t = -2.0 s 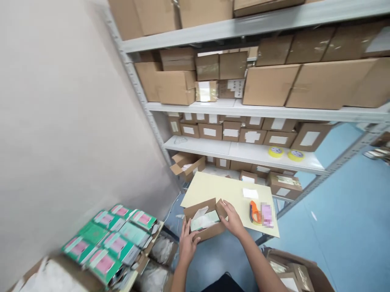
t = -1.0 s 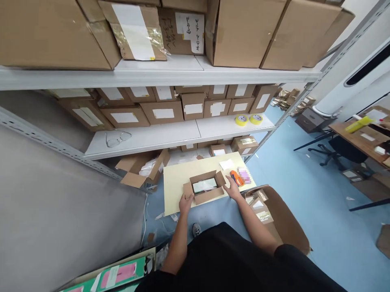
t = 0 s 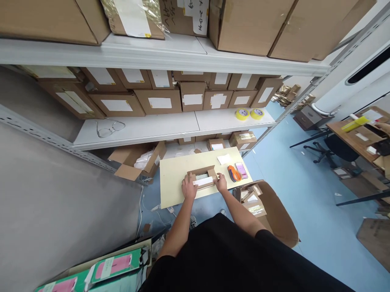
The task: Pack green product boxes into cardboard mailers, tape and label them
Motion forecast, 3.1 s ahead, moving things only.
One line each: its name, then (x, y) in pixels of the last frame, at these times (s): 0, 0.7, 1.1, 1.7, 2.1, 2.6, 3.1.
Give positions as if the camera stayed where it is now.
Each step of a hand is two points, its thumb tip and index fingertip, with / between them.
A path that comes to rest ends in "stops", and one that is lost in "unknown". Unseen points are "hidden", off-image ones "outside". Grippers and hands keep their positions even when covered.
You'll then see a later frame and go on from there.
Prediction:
orange and blue tape dispenser: (234, 174) (231, 170) (230, 172) (215, 170) (210, 173) stops
left hand: (196, 183)/(191, 172) (201, 184)/(196, 177) (203, 184)/(198, 177) (204, 184)/(201, 177) (204, 185)/(201, 177) (212, 169)/(211, 171) (207, 166)/(207, 169)
right hand: (215, 179)/(217, 174) (234, 173)/(234, 169) (230, 176)/(231, 174) (219, 175)/(219, 171) (213, 179)/(212, 177) (216, 183)/(214, 180) (215, 176)/(215, 177)

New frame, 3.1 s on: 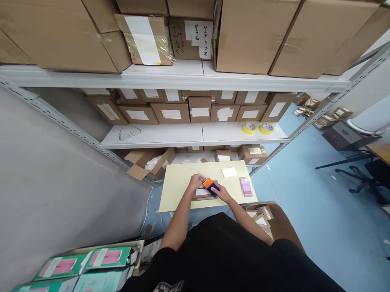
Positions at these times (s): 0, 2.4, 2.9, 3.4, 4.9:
orange and blue tape dispenser: (211, 187) (208, 187) (208, 187) hidden (232, 186)
left hand: (205, 178)/(205, 180) (196, 189)/(195, 191) (190, 187)/(192, 190) (199, 187)/(198, 187) (193, 185)/(194, 186)

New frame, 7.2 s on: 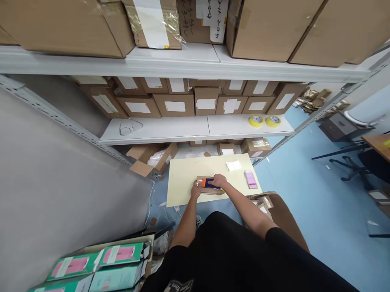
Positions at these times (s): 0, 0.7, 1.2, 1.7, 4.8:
small brown cardboard mailer: (209, 186) (218, 183) (204, 183) (204, 182) (213, 168)
orange and blue tape dispenser: (208, 183) (241, 183) (203, 176) (222, 177) (237, 181)
left hand: (201, 180)/(198, 180) (207, 180)/(205, 180) (194, 174)/(196, 175) (195, 175)/(197, 177) (229, 165)/(225, 161)
right hand: (211, 181)/(215, 178) (241, 182)/(247, 183) (203, 176)/(208, 172) (219, 177)/(224, 174) (238, 168)/(236, 162)

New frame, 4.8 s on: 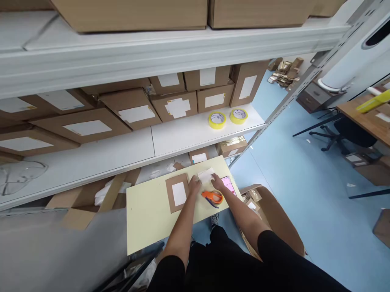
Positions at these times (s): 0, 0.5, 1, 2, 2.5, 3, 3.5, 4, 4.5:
white adhesive label: (206, 175) (207, 175) (210, 177) (227, 180) (226, 186) (228, 177) (216, 198) (185, 198) (187, 201)
folded stack of white labels: (206, 176) (206, 176) (207, 178) (209, 181) (200, 184) (202, 182) (205, 179) (208, 177) (208, 177)
left hand: (200, 181)/(196, 175) (202, 179)/(200, 176) (204, 179)/(205, 179) (215, 181)/(213, 178) (211, 182)/(208, 183) (209, 178)/(205, 171) (211, 198)/(208, 194) (190, 196)/(187, 191) (192, 197)/(189, 191)
right hand: (212, 181)/(210, 173) (210, 187)/(205, 179) (214, 178)/(214, 174) (226, 176)/(224, 172) (229, 178)/(231, 177) (235, 173)/(236, 171) (214, 184)/(212, 175) (201, 200)/(200, 197) (202, 199)/(202, 200)

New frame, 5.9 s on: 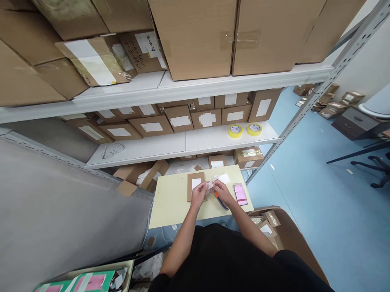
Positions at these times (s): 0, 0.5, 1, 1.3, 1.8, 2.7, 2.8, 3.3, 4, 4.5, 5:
white adhesive label: (209, 187) (201, 188) (171, 182) (134, 193) (105, 213) (186, 189) (186, 189) (183, 184) (195, 186) stops
white label backing paper: hidden (205, 188) (187, 181) (164, 183) (129, 180) hidden hidden hidden hidden hidden hidden
left hand: (207, 183)/(209, 184) (199, 184)/(202, 185) (161, 182)/(165, 183) (124, 197)/(131, 197) (99, 217)/(108, 215) (181, 200)/(180, 190) (179, 194)/(179, 189) (177, 189)/(175, 187) (189, 190)/(188, 189) (191, 192)/(191, 191) (194, 192)/(192, 191)
right hand: (212, 186)/(213, 188) (202, 186)/(205, 188) (194, 181)/(198, 182) (163, 183)/(168, 182) (129, 183)/(134, 182) (183, 192)/(187, 196) (183, 192)/(188, 196) (185, 192)/(189, 192) (199, 194)/(199, 195) stops

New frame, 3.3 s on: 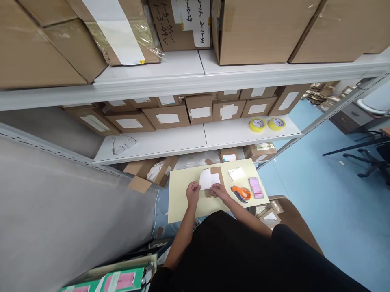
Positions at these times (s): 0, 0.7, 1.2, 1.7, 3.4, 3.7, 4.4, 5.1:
small brown cardboard mailer: (214, 180) (214, 180) (214, 180) (214, 180) (197, 184) (211, 181) (306, 211) hidden
white adhesive label: (206, 179) (214, 181) (214, 181) (214, 181) (197, 184) (212, 179) (309, 211) hidden
left hand: (201, 185)/(197, 182) (208, 185)/(207, 183) (210, 186)/(209, 185) (213, 186)/(211, 186) unknown
right hand: (209, 188)/(212, 187) (219, 188)/(219, 189) (220, 189)/(220, 190) (220, 190)/(220, 190) (204, 196)/(205, 191) (219, 194)/(220, 189) (305, 228)/(304, 221) (308, 211)/(304, 205)

